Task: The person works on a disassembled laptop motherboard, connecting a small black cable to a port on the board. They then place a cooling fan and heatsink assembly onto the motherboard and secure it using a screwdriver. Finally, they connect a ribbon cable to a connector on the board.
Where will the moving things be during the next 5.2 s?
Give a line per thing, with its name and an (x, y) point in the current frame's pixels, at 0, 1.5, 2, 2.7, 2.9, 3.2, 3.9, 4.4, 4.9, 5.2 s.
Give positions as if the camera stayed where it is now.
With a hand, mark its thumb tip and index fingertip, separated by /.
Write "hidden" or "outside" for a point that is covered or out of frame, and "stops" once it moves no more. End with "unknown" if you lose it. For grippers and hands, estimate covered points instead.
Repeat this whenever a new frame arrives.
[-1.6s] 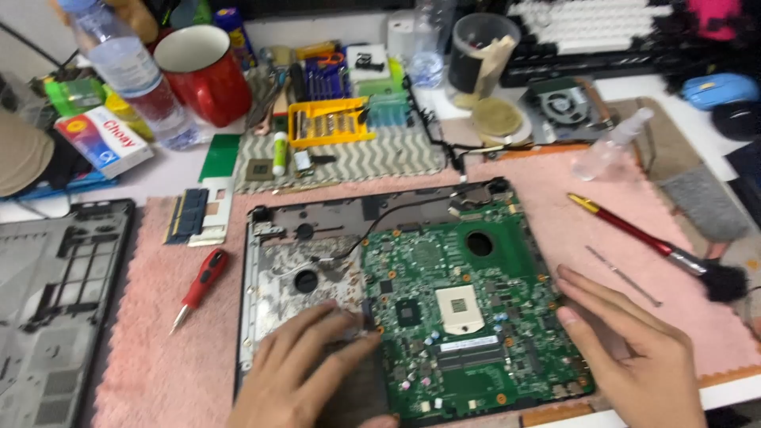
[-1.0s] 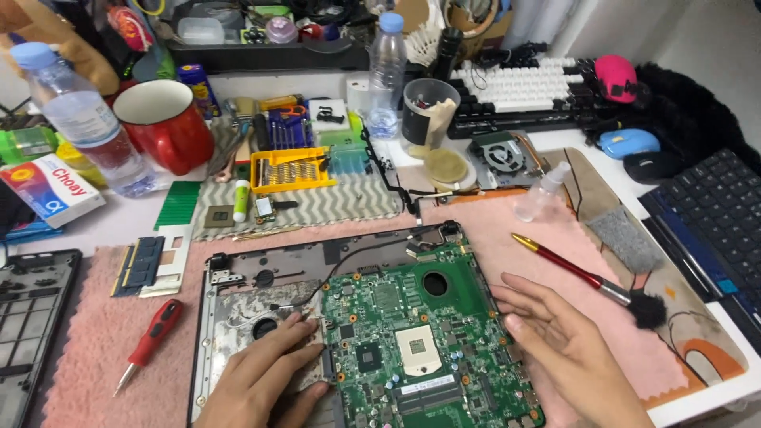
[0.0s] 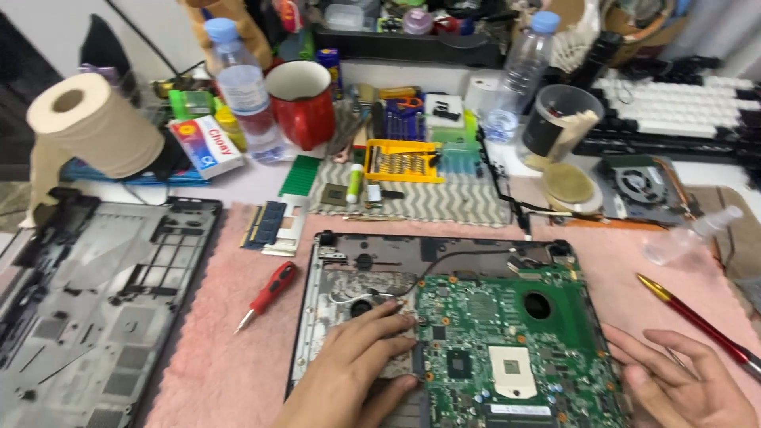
square CPU chip: (334, 194) (355, 272) outside (500, 323) (505, 335) (524, 363) (512, 365) (509, 365) (510, 359) (511, 355)
left hand: (418, 378)/(415, 343) (364, 340)/(364, 346) outside/(510, 417) (499, 348)/(510, 279) (498, 357)/(526, 270) (478, 323)/(503, 269) (443, 324)/(444, 314) (446, 325)/(441, 323) (459, 337)/(459, 328) (490, 392)/(493, 374)
right hand: (628, 369)/(635, 347) (361, 300)/(356, 236) outside (568, 337)/(551, 324) (531, 343)/(512, 313) (536, 373)/(512, 315) (517, 362)/(504, 340) (521, 387)/(506, 353) (512, 371)/(510, 355) (595, 355)/(588, 346)

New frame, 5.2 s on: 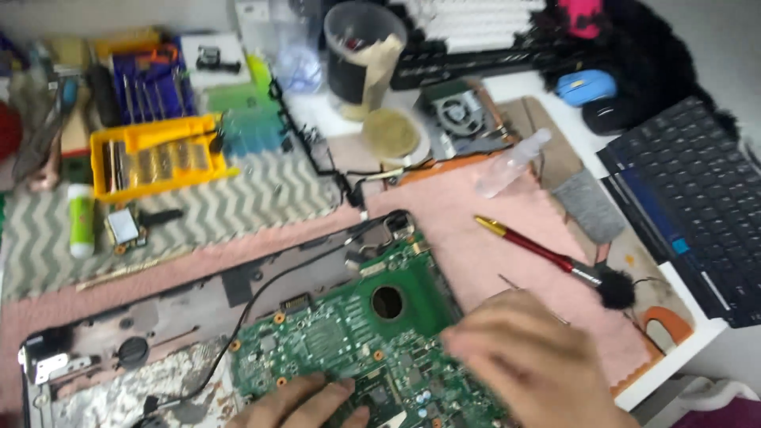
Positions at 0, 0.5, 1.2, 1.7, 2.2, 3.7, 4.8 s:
thin silver precision screwdriver: (514, 287) (540, 291) (425, 411) (422, 423) (426, 414) outside outside
left hand: (371, 423)/(368, 401) outside/(375, 393) outside outside outside/(375, 409) outside/(370, 418) outside/(363, 425)
right hand: (458, 354)/(450, 347) (561, 310)/(560, 300) outside/(409, 413) outside/(400, 422) (423, 422)/(393, 411) (397, 423)/outside (415, 419)/(424, 427)

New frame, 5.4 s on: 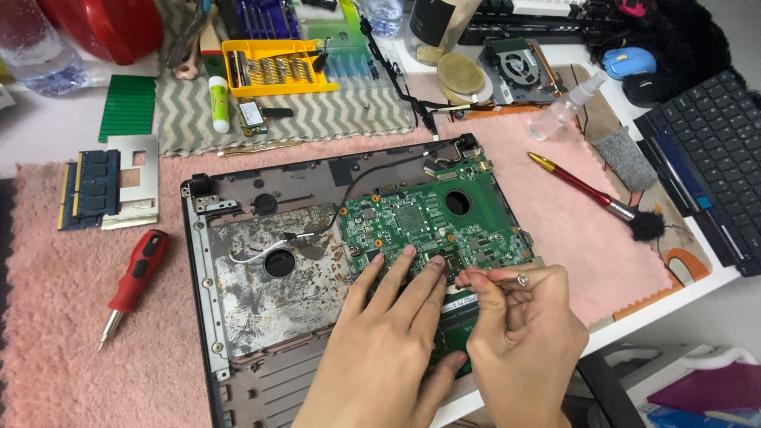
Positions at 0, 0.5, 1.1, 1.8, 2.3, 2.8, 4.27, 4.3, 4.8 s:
thin silver precision screwdriver: (501, 282) (483, 266) (491, 262) (569, 197) (559, 218) (550, 208) stops
left hand: (467, 361)/(450, 274) (467, 357)/(447, 279) (467, 356)/(451, 278) (464, 330)/(446, 272) (463, 284)/(453, 265) (458, 275)/(452, 263) (471, 262)/(457, 251) (473, 261)/(457, 251) (457, 281)/(452, 262)
right hand: (481, 274)/(498, 280) (475, 282)/(473, 268) (480, 262)/(510, 275) (571, 203)/(573, 185) (551, 203)/(547, 190) (470, 279)/(464, 271) (518, 309)/(505, 286) (519, 309)/(505, 288) (527, 299)/(509, 287)

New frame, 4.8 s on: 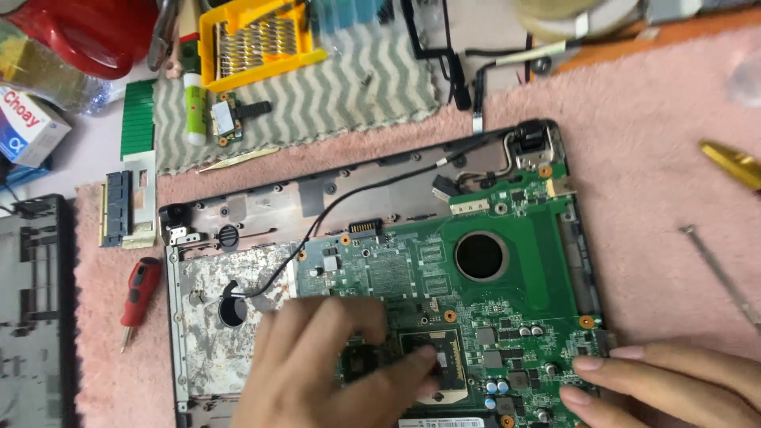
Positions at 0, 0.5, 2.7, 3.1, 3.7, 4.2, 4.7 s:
cooling fan and copper heatsink assembly: outside outside outside outside (498, 323) (555, 419) (577, 234)
left hand: (440, 378)/(433, 353) (288, 374)/(275, 380) unknown
right hand: (595, 410)/(559, 387) (574, 329)/(568, 331) outside outside (494, 413)/(474, 382) outside/(481, 424) (704, 304)/(691, 183)

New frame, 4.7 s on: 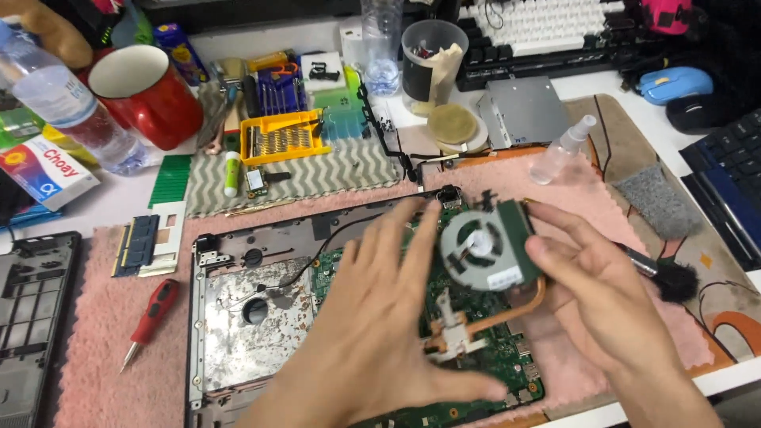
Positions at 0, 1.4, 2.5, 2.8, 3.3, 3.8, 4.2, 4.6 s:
cooling fan and copper heatsink assembly: (485, 248) (488, 260) (439, 248) stops
left hand: (498, 389)/(437, 207) (381, 343)/(378, 314) (412, 269)/(403, 265) (413, 279)/(415, 262) (413, 288)/(424, 276) (397, 279)/(412, 281) stops
right hand: (535, 251)/(523, 212) (524, 266)/(522, 221) (478, 260)/(480, 223) (476, 264)/(476, 226) (472, 261)/(475, 224) stops

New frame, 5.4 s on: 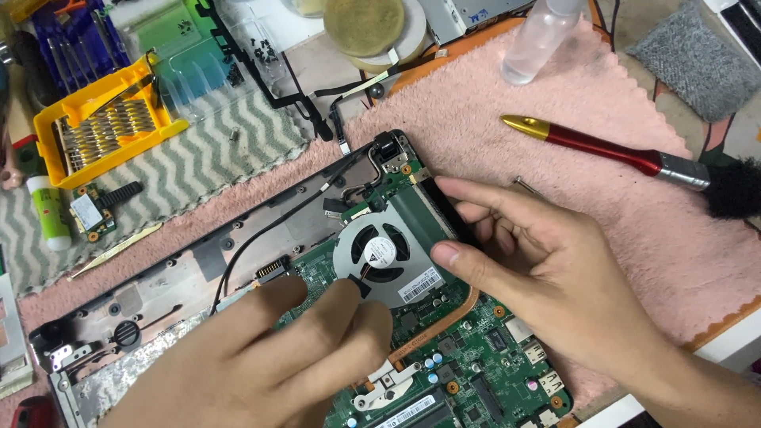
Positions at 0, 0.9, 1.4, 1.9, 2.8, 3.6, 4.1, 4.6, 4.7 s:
cooling fan and copper heatsink assembly: (389, 254) (407, 253) (428, 234) (424, 234) (421, 238) (398, 252) stops
left hand: (360, 331)/(375, 319) outside/(301, 415) (362, 419)/(349, 395) (359, 427)/(345, 390) (357, 409)/(355, 393) (365, 394)/(369, 396) (346, 419)/(340, 408) outside outside
right hand: (446, 261)/(436, 185) (466, 244)/(463, 180) (491, 231)/(484, 164) (482, 222)/(480, 171) (468, 246)/(470, 170) (421, 278)/(411, 252) (579, 196)/(567, 175) (527, 190)/(509, 130) (525, 190)/(508, 156)

